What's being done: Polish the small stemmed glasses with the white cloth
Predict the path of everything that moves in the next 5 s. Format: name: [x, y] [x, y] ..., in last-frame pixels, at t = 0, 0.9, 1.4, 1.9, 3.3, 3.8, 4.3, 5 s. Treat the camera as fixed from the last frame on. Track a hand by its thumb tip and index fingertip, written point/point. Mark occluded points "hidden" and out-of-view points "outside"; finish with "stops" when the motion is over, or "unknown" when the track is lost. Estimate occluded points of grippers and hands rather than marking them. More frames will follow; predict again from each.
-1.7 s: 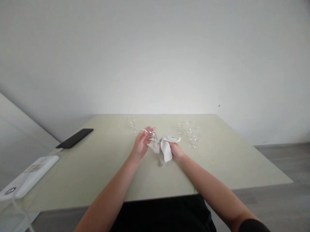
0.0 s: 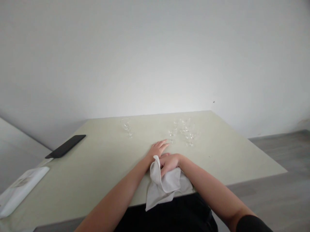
white cloth: [164, 184] [163, 183] hidden hidden [160, 155] [157, 156] [158, 156] [159, 160]
small stemmed glass: [170, 133] [177, 130] stops
small stemmed glass: [127, 128] [127, 128] [127, 128] [156, 138] [158, 141] stops
left hand: [169, 154]/[170, 146] [174, 150]/[176, 139] [135, 129]/[118, 125] [154, 141]/[154, 136] [156, 141]/[158, 136] [156, 140]/[157, 137] [155, 139]/[157, 136] [155, 140]/[156, 139]

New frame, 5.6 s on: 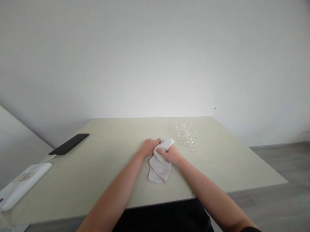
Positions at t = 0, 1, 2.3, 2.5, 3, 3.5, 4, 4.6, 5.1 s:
white cloth: [160, 164] [160, 163] [161, 158] [162, 160] [161, 155] [162, 157] [159, 152] [161, 154] [163, 156]
left hand: [159, 147]/[159, 144] [158, 147]/[159, 144] [158, 144]/[160, 141] [158, 142]/[162, 138] [160, 147]/[161, 142] [159, 147]/[161, 142] [158, 145]/[159, 141] stops
right hand: [158, 149]/[159, 147] [157, 152]/[160, 150] [158, 153]/[161, 142] [162, 142]/[160, 143] [161, 153]/[162, 142] [159, 152]/[162, 143] [161, 154]/[160, 140] [158, 151]/[161, 139] [159, 146]/[161, 141]

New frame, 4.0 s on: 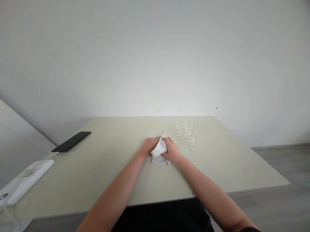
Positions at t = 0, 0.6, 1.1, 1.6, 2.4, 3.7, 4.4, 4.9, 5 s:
white cloth: [160, 151] [162, 153] [164, 155] [164, 156] [164, 163] [163, 160] [162, 161] [162, 164] [160, 166]
left hand: [159, 144]/[160, 140] [160, 143]/[159, 140] [161, 145]/[160, 140] [161, 143]/[161, 139] [161, 145]/[161, 144] [161, 142]/[159, 140] [165, 138]/[162, 132] [163, 137]/[161, 131] [161, 136]/[162, 132]
right hand: [161, 153]/[161, 140] [159, 150]/[163, 138] [160, 145]/[162, 140] [168, 138]/[163, 140] [166, 149]/[166, 153] [165, 142]/[164, 143] [161, 146]/[165, 139] [160, 148]/[162, 136] [159, 147]/[162, 133]

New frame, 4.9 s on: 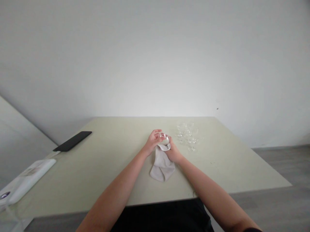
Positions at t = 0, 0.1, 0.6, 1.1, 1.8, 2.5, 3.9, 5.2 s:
white cloth: [162, 164] [161, 166] [162, 166] [161, 166] [162, 167] [161, 165] [160, 179] [164, 186]
small stemmed glass: [163, 139] [163, 139] [164, 140] [164, 140] [164, 140] [162, 137] [162, 140] [179, 142]
left hand: [164, 138]/[161, 132] [162, 136]/[162, 132] [161, 136]/[163, 133] [164, 138]/[164, 133] [165, 140]/[165, 135] [163, 137]/[161, 131] [170, 148]/[165, 137] [177, 155]/[183, 153]
right hand: [160, 148]/[163, 136] [160, 147]/[163, 134] [159, 150]/[168, 132] [159, 150]/[168, 132] [160, 149]/[168, 132] [161, 147]/[168, 132] [159, 174]/[154, 172] [158, 181]/[156, 176]

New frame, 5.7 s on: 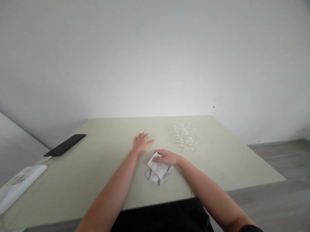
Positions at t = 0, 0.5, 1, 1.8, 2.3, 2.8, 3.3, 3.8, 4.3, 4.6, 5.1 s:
bunch of small stemmed glasses: [182, 129] [182, 129] [182, 129] [182, 129] [182, 129] [180, 128] [156, 128] [126, 135] [126, 138] [127, 136] [128, 135]
right hand: [153, 162]/[153, 161] [154, 160]/[153, 159] [154, 160]/[153, 159] [152, 160]/[152, 159] [152, 159]/[150, 158] [152, 159]/[149, 156] [152, 160]/[152, 159] stops

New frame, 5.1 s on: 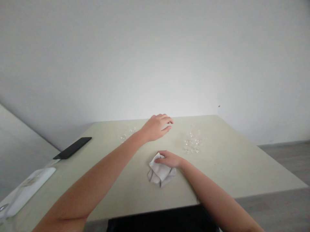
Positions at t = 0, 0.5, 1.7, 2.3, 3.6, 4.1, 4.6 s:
white cloth: [161, 171] [161, 174] [166, 189] [159, 180] [155, 174] stops
bunch of small stemmed glasses: [192, 142] [191, 142] [118, 163] [120, 158] stops
left hand: [171, 127]/[173, 125] [192, 137]/[195, 138] [116, 156]/[117, 157] [121, 152]/[121, 147] [91, 143]/[76, 145] unknown
right hand: [155, 162]/[155, 161] [154, 162]/[150, 155] [156, 183]/[155, 183] [152, 170]/[151, 167] [160, 176]/[157, 167] stops

